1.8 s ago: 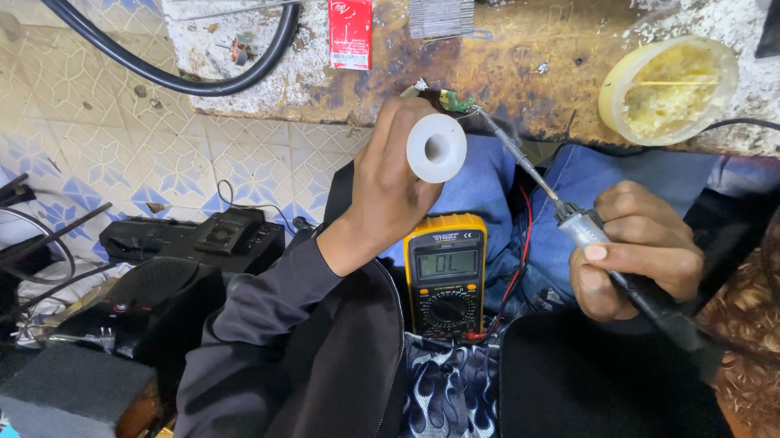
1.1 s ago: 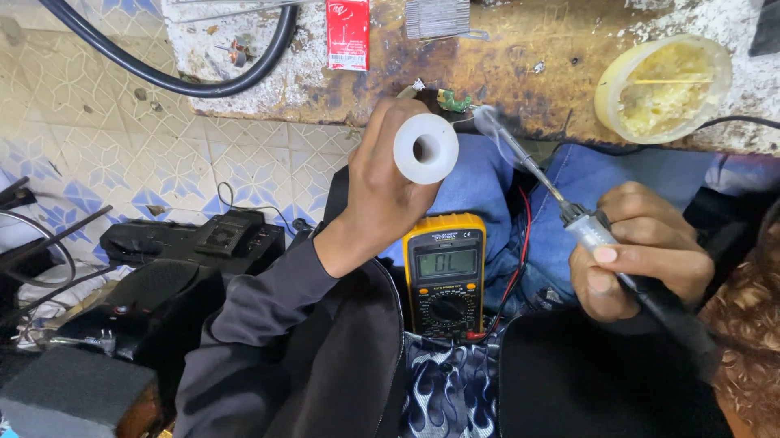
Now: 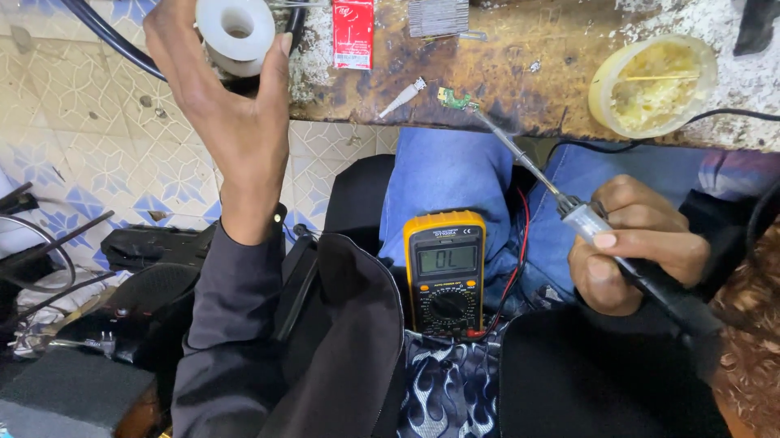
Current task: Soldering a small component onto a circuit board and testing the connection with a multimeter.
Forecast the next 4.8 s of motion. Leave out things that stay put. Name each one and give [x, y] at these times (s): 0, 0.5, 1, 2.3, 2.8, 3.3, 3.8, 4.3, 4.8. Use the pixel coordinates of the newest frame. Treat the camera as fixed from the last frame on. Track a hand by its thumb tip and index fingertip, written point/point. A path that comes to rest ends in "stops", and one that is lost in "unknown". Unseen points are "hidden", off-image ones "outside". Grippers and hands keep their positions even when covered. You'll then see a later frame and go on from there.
soldering iron: [587, 224] [607, 223] [616, 224] [631, 230] [632, 238] [616, 238] [587, 243] [577, 241] [575, 240]
small green circuit board: [455, 99] [455, 99] [455, 99] [452, 128] [466, 125] stops
left hand: [279, 28]/outside [350, 116]/[325, 96] [432, 100]/[445, 71] [446, 133]/[445, 134] [466, 142]/[465, 140] [464, 139]/[466, 132] [463, 141]/[463, 139] stops
right hand: [601, 259]/[609, 240] [622, 262]/[636, 234] [634, 257]/[648, 235] [648, 260]/[664, 243] [652, 273]/[661, 254] [637, 282]/[650, 252] [600, 276]/[610, 254] [585, 278]/[594, 252] [582, 278]/[590, 252]

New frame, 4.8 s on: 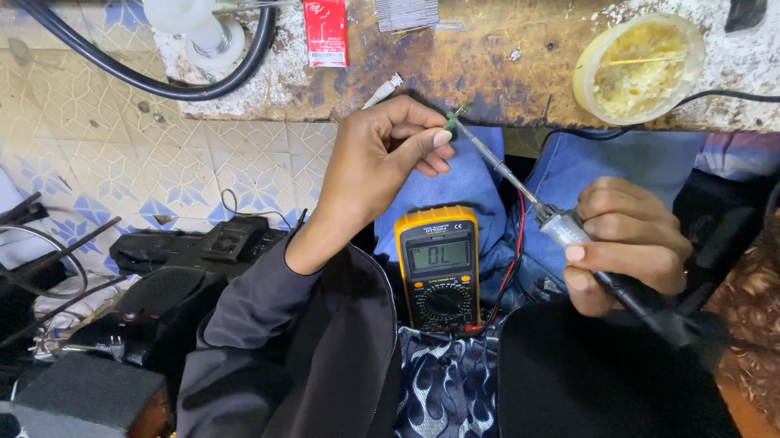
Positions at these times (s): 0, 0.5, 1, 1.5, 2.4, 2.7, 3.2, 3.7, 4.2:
soldering iron: [565, 234] [604, 275] [742, 348] [606, 262] [571, 240] [571, 240] [590, 274] [688, 290] [595, 251]
small green circuit board: [453, 119] [468, 133] [471, 104] [472, 98] [471, 100] [472, 101] [477, 114] [463, 88] [467, 95]
left hand: [446, 134]/[447, 133] [458, 151]/[462, 148] [466, 120]/[466, 116] [465, 120]/[467, 113] [464, 121]/[468, 115] [463, 120]/[468, 115] [471, 137]/[471, 134] [457, 111]/[460, 105] [460, 116]/[463, 109]
right hand: [573, 273]/[581, 245] [614, 315]/[612, 301] [755, 422]/[717, 359] [605, 306]/[619, 283] [569, 276]/[578, 258] [569, 276]/[577, 260] [586, 309]/[596, 298] [704, 372]/[677, 311] [595, 290]/[606, 273]

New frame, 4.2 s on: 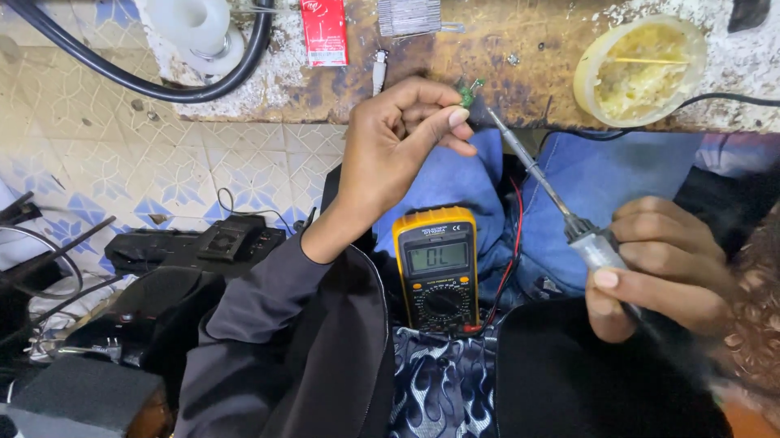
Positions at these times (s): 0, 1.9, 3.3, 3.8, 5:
soldering iron: [597, 253] [713, 298] [599, 238] [597, 238] [655, 280]
small green circuit board: [468, 95] [486, 101] stops
left hand: [461, 117]/[463, 110] [477, 122]/[478, 120] [476, 124]/[476, 123] [476, 124]/[476, 125] [474, 114]/[479, 109]
right hand: [597, 292]/[608, 275] [730, 373]/[727, 310] [601, 272]/[620, 259] [597, 273]/[620, 260] [669, 342]/[659, 289]

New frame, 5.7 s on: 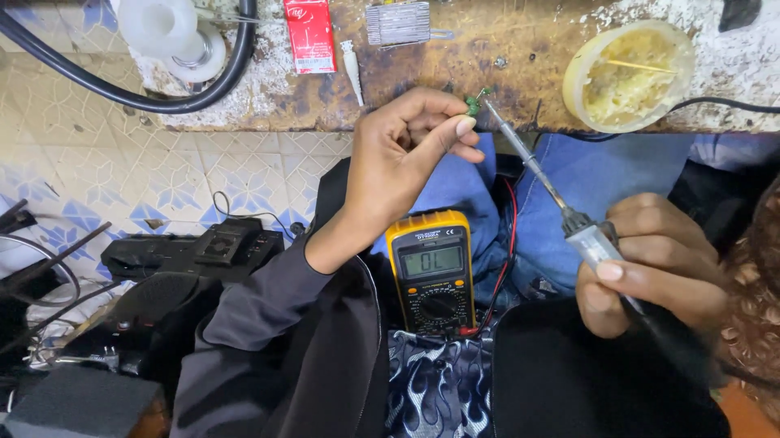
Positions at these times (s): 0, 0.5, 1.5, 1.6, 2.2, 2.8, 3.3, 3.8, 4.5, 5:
soldering iron: [594, 247] [592, 239] [594, 237] [600, 239] [662, 292] [652, 273] [647, 257] [656, 262] [651, 262] [642, 257]
small green circuit board: [474, 103] [475, 104] [475, 106] [475, 109] [477, 109] [476, 112] [462, 117] [444, 111] [455, 115] [454, 115]
left hand: [467, 126]/[469, 119] [467, 126]/[470, 119] [468, 127]/[470, 120] [467, 127]/[469, 125] [472, 132]/[476, 125] [468, 131]/[472, 129] [459, 136]/[459, 118] [433, 130]/[425, 96] [425, 131]/[435, 109] [416, 128]/[438, 103]
right hand: [595, 287]/[614, 266] [596, 277]/[614, 261] [602, 271]/[622, 258] [614, 279]/[633, 260] [681, 359]/[661, 306] [664, 325]/[652, 283] [669, 305]/[654, 269] [683, 310]/[669, 271] [687, 317]/[663, 275] [686, 310]/[687, 315]

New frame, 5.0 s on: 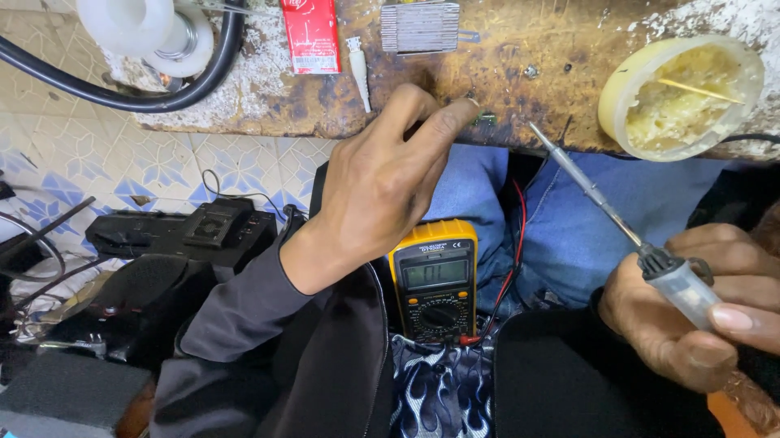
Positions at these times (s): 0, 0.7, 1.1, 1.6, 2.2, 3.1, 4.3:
soldering iron: [685, 292] [688, 293] [691, 298] [667, 272] [672, 243] [695, 295] [731, 291]
small green circuit board: [480, 117] [478, 108] [466, 105] [466, 111] stops
white cable connector: [358, 71] [358, 71] [358, 71] [358, 71] [358, 71] [450, 137] [502, 188]
left hand: [438, 132]/[467, 105] [453, 125]/[460, 119] [462, 132]/[457, 109] [445, 141]/[445, 116] [352, 89]/[340, 99] [447, 157]/[434, 155] [496, 208]/[495, 190]
right hand: [732, 355]/[736, 364] [727, 356]/[691, 307] [756, 382]/[697, 319] [724, 309]/[689, 285] [712, 271]/[717, 245] [765, 359]/[694, 301] [701, 331]/[627, 251]

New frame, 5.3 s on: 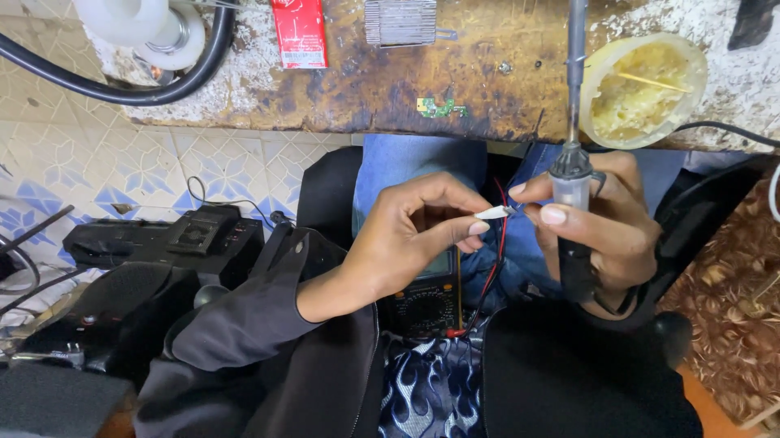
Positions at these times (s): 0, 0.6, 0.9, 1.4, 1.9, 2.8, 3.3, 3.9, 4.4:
soldering iron: [572, 195] [598, 180] [583, 170] [517, 135] [518, 131] [467, 23] [484, 36] [489, 73] [486, 74]
small green circuit board: [440, 108] [440, 108] [440, 108] [440, 108] [440, 108] [450, 114] [451, 128] [443, 124] [442, 123]
white cable connector: [492, 213] [483, 187] [460, 145] [451, 132] [453, 130] [447, 186] [437, 191] [452, 199] [453, 203]
grey ribbed metal block: [401, 21] [401, 21] [401, 21] [401, 21] [401, 21] [401, 21] [417, 68] [425, 111] [418, 109]
left hand: [485, 224]/[489, 220] [480, 214]/[475, 203] [461, 180]/[454, 168] [455, 166]/[452, 156] [457, 164]/[462, 158] [437, 191]/[409, 199] [425, 192]/[398, 210] [432, 197]/[418, 207] [432, 200]/[416, 215]
right hand: [535, 193]/[550, 207] [553, 197]/[573, 198] [536, 193]/[563, 189] [486, 169]/[496, 151] [487, 167]/[495, 146] [428, 62]/[419, 35] [434, 78]/[429, 64] [445, 124]/[440, 113] [435, 131]/[439, 116]

